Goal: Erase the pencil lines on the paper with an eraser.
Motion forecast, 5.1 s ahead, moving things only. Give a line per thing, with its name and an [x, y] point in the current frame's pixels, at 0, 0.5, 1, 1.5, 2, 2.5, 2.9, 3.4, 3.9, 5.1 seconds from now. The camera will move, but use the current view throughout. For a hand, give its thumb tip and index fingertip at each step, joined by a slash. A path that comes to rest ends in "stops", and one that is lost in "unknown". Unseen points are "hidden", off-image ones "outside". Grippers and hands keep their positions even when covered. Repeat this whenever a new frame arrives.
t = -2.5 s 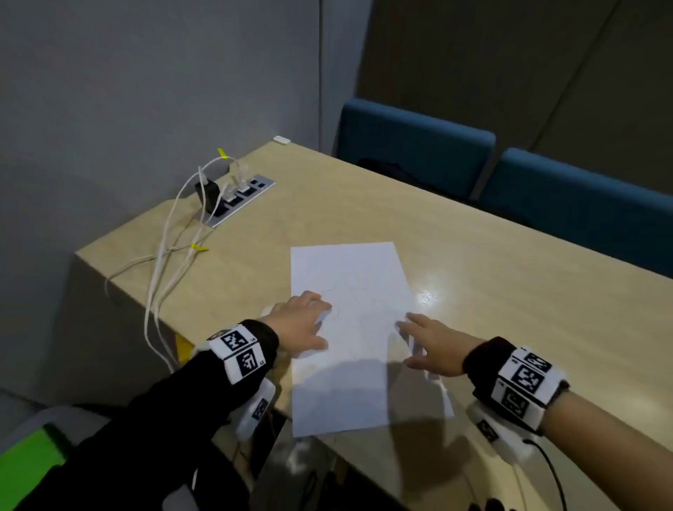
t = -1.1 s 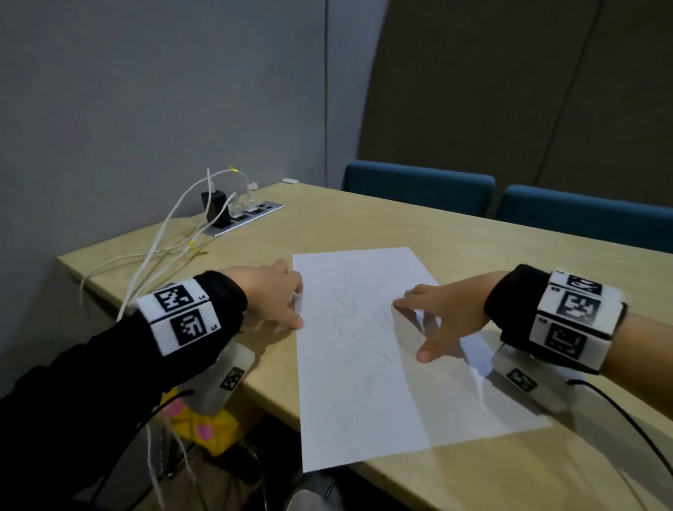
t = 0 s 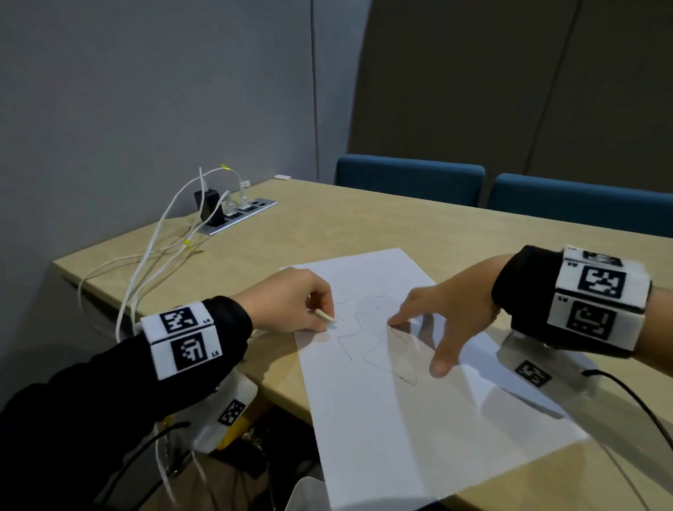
white paper sheet with pencil lines: [397, 363] [402, 386] [420, 357] stops
small white eraser: [324, 315] [342, 326] [342, 323] [341, 347] [343, 342] [351, 310] [359, 315] [366, 343] [361, 328] [358, 308]
left hand: [329, 323]/[331, 316] [344, 336]/[344, 324] [347, 322]/[344, 325] [352, 338]/[349, 338] [355, 334]/[352, 335] [362, 312]/[360, 307] [372, 311]/[366, 311] [378, 338]/[373, 333] [372, 326]/[368, 323] [364, 311]/[359, 300]
right hand: [428, 368]/[387, 317] [387, 373]/[352, 308] [377, 375]/[342, 305] [377, 375]/[343, 305] [378, 371]/[347, 304] [398, 361]/[362, 292] [396, 360]/[362, 292] [398, 364]/[358, 301] [402, 366]/[362, 295] [411, 354]/[367, 289]

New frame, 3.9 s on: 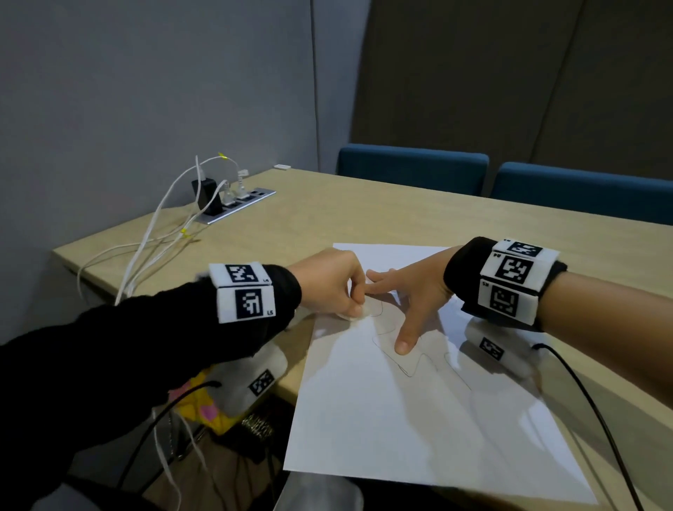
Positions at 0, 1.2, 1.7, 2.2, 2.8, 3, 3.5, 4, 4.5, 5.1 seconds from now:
white paper sheet with pencil lines: [414, 350] [414, 350] [414, 350] [414, 350] [414, 350] [414, 350] [414, 350] [414, 350] [414, 350] [394, 347]
small white eraser: [354, 315] [352, 296] [358, 316] [349, 297] [352, 297] [362, 317] [360, 290] [349, 302] [354, 322] [342, 265]
left hand: [365, 313]/[361, 310] [358, 299]/[353, 288] [367, 313]/[356, 306] [364, 295]/[354, 290] [365, 294]/[357, 290] [371, 313]/[363, 307] [364, 291]/[358, 288] [359, 298]/[356, 297] [360, 314]/[359, 313] [346, 265]/[342, 265]
right hand: [395, 353]/[357, 283] [404, 341]/[362, 277] [401, 338]/[361, 274] [400, 338]/[361, 273] [402, 341]/[361, 275] [403, 339]/[362, 276] [403, 338]/[363, 271] [404, 338]/[365, 276] [403, 337]/[365, 275] [415, 338]/[370, 265]

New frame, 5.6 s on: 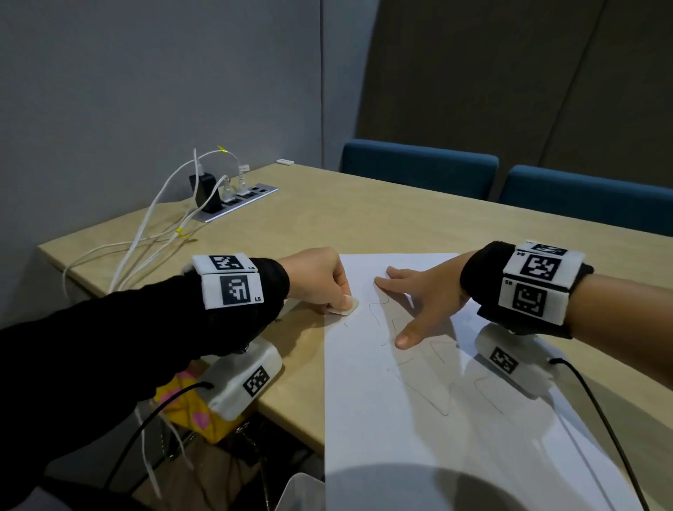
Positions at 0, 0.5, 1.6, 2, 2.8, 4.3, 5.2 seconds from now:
white paper sheet with pencil lines: [426, 369] [437, 372] [437, 372] [437, 372] [437, 372] [468, 374] [469, 373]
small white eraser: [344, 308] [363, 313] [368, 314] [372, 316] [372, 321] [397, 296] [383, 310]
left hand: [353, 300]/[347, 302] [377, 310]/[373, 307] [380, 310]/[377, 310] [383, 312]/[379, 314] [379, 315]/[375, 315] [362, 309]/[363, 280] [375, 339]/[363, 275]
right hand: [397, 341]/[380, 274] [396, 347]/[370, 281] [397, 352]/[366, 283] [396, 351]/[366, 285] [396, 351]/[368, 282] [396, 293]/[388, 287] [384, 308]/[376, 307]

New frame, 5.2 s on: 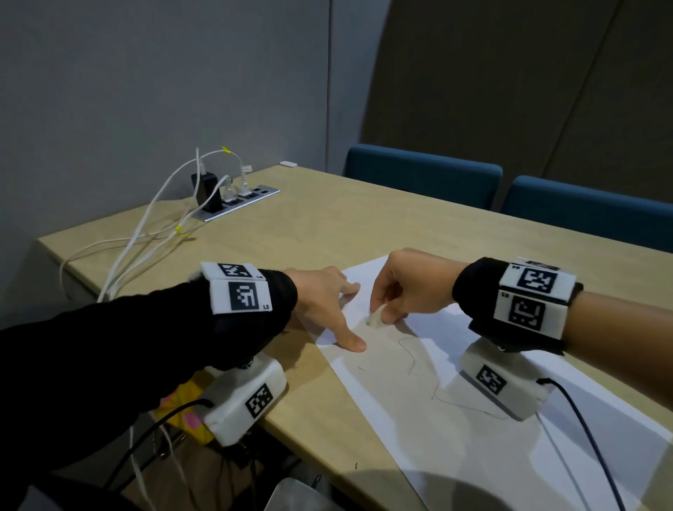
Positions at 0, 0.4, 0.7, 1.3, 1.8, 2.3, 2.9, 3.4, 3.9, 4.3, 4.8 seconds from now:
white paper sheet with pencil lines: [461, 385] [461, 385] [461, 385] [448, 389] [442, 394] stops
small white eraser: [376, 316] [375, 310] [390, 329] [396, 311] [374, 303] [375, 313] [366, 304] [365, 321] [362, 317] [365, 325] [361, 307]
left hand: [368, 345]/[359, 280] [367, 349]/[357, 281] [367, 347]/[359, 281] [362, 357]/[361, 287] [361, 366]/[364, 283] [353, 365]/[355, 281] [357, 366]/[357, 281] [359, 364]/[360, 281] [362, 363]/[360, 283] [359, 365]/[359, 282] [363, 362]/[365, 290]
right hand: [377, 314]/[370, 312] [375, 308]/[369, 308] [391, 329]/[389, 332] [400, 308]/[392, 305] [374, 300]/[368, 296] [376, 312]/[369, 309] [365, 302]/[362, 302] [363, 316]/[357, 317] [362, 316]/[355, 314] [364, 322]/[357, 320] [358, 306]/[353, 303]

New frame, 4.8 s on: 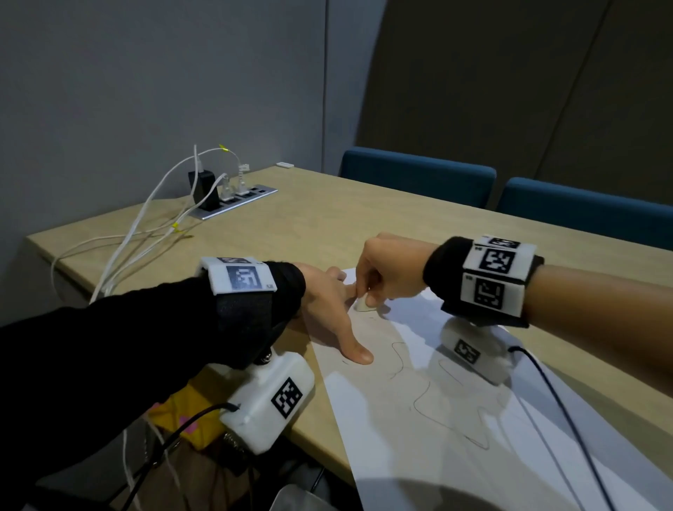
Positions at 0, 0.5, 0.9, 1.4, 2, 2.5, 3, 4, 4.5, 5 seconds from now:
white paper sheet with pencil lines: [454, 392] [433, 381] [438, 383] stops
small white eraser: [365, 302] [374, 276] [373, 313] [369, 293] [382, 324] [375, 320] [369, 310] [361, 320] [361, 322] [377, 351]
left hand: [369, 357]/[368, 285] [360, 357]/[356, 279] [359, 354]/[354, 276] [355, 359]/[356, 277] [358, 357]/[354, 274] [359, 357]/[356, 276] [361, 357]/[360, 276] [350, 371]/[363, 287] [350, 368]/[361, 283] [348, 369]/[355, 281]
right hand: [362, 301]/[357, 299] [375, 277]/[372, 272] [371, 310]/[368, 314] [366, 288]/[366, 294] [384, 321]/[382, 331] [374, 315]/[369, 322] [363, 306]/[361, 310] [360, 318]/[356, 319] [362, 320]/[354, 321] [377, 348]/[367, 352]

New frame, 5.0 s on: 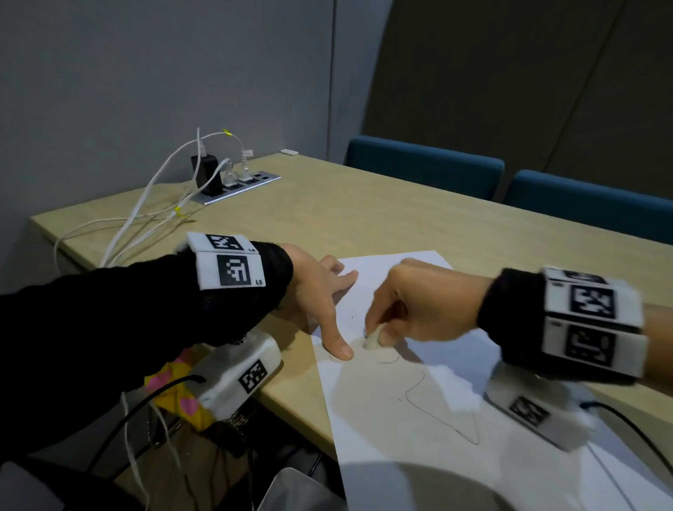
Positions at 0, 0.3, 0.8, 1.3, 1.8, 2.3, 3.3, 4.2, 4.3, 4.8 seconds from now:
white paper sheet with pencil lines: [443, 376] [443, 376] [443, 376] [443, 376] [438, 373] [411, 372] [410, 381] stops
small white eraser: [375, 338] [362, 313] [373, 266] [374, 309] [377, 254] [379, 277] [383, 285] [390, 286] [390, 288] [391, 303]
left hand: [346, 355]/[356, 269] [349, 358]/[362, 274] [342, 354]/[348, 269] [342, 356]/[336, 262] [357, 326]/[335, 271] [366, 319]/[354, 263] [370, 317]/[358, 254] [367, 340]/[374, 265] stops
right hand: [375, 335]/[365, 340] [364, 314]/[353, 312] [376, 270]/[368, 265] [375, 305]/[362, 305] [379, 256]/[375, 252] [378, 275]/[372, 271] [380, 281]/[376, 281] [392, 283]/[382, 278] [392, 287]/[380, 282] [394, 304]/[381, 300]

